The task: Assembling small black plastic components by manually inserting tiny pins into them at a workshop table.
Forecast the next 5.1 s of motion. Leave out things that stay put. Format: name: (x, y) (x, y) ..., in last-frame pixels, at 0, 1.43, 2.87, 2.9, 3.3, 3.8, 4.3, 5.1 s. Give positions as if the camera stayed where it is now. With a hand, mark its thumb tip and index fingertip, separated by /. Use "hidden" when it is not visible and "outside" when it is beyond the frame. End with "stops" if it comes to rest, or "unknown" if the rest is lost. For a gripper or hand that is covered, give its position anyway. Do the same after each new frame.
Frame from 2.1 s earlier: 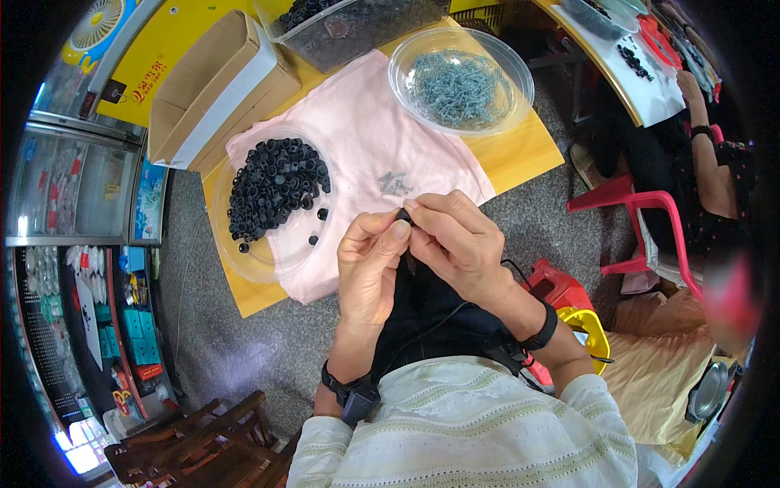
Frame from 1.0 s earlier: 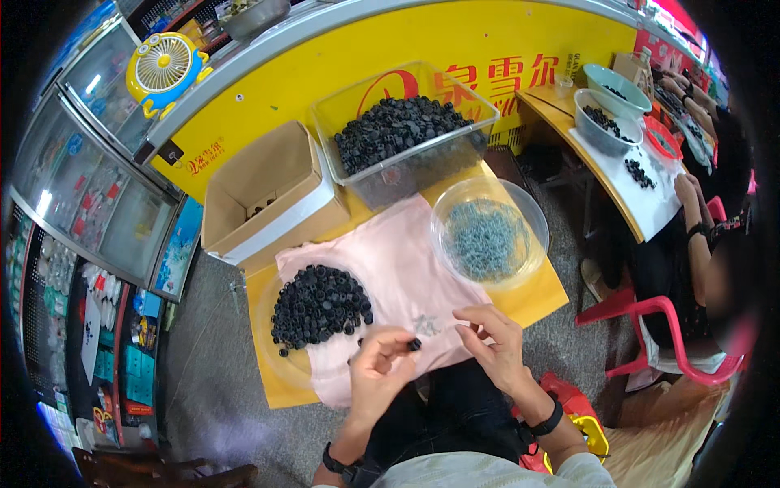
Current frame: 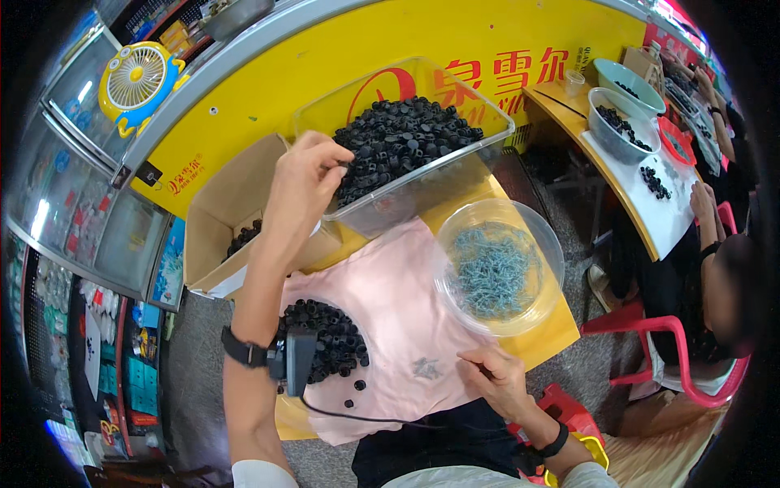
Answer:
small black plastic cap: hidden (335, 134) (380, 225) (386, 246) (397, 325) (405, 351) (410, 363) (424, 357)
left hand: (339, 170)/(345, 156) (327, 137)/(333, 125) (350, 223)/(363, 205) (364, 255)/(378, 235) (373, 336)/(387, 315) (385, 359)/(389, 343) (391, 363)/(391, 346) (409, 363)/(403, 332)
right hand: (465, 368)/(465, 357) (463, 368)/(462, 357) (464, 370)/(463, 359) (464, 370)/(463, 359) (458, 367)/(455, 356) (416, 367)/(421, 344) (420, 376)/(425, 363) (433, 371)/(439, 352)

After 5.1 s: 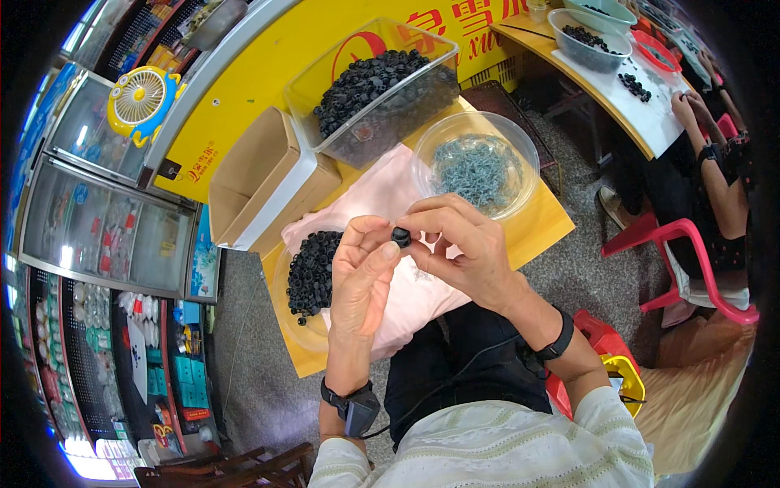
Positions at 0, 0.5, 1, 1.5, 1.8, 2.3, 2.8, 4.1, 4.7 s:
left hand: (390, 245)/(383, 222) (395, 246)/(385, 222) (402, 245)/(396, 221) (401, 250)/(389, 222) (405, 253)/(388, 221) (413, 256)/(398, 227) (410, 248)/(394, 217) (378, 93)/(373, 78) (372, 105)/(376, 87)
right hand: (412, 249)/(406, 223) (416, 248)/(410, 222) (422, 247)/(420, 225) (421, 251)/(419, 230) (421, 251)/(417, 222) (423, 247)/(422, 223) (425, 247)/(422, 220) (469, 273)/(468, 264) (452, 274)/(453, 268)

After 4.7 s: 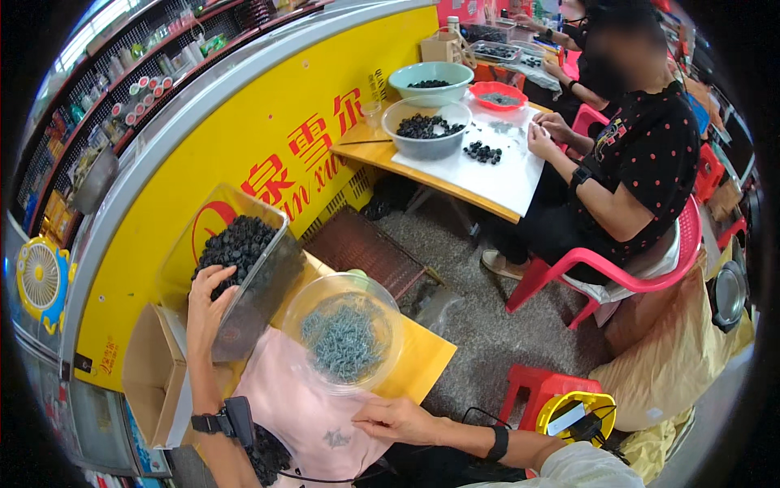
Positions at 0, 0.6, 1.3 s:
left hand: (232, 292)/(230, 271) (228, 285)/(229, 274) (199, 267)/(204, 268)

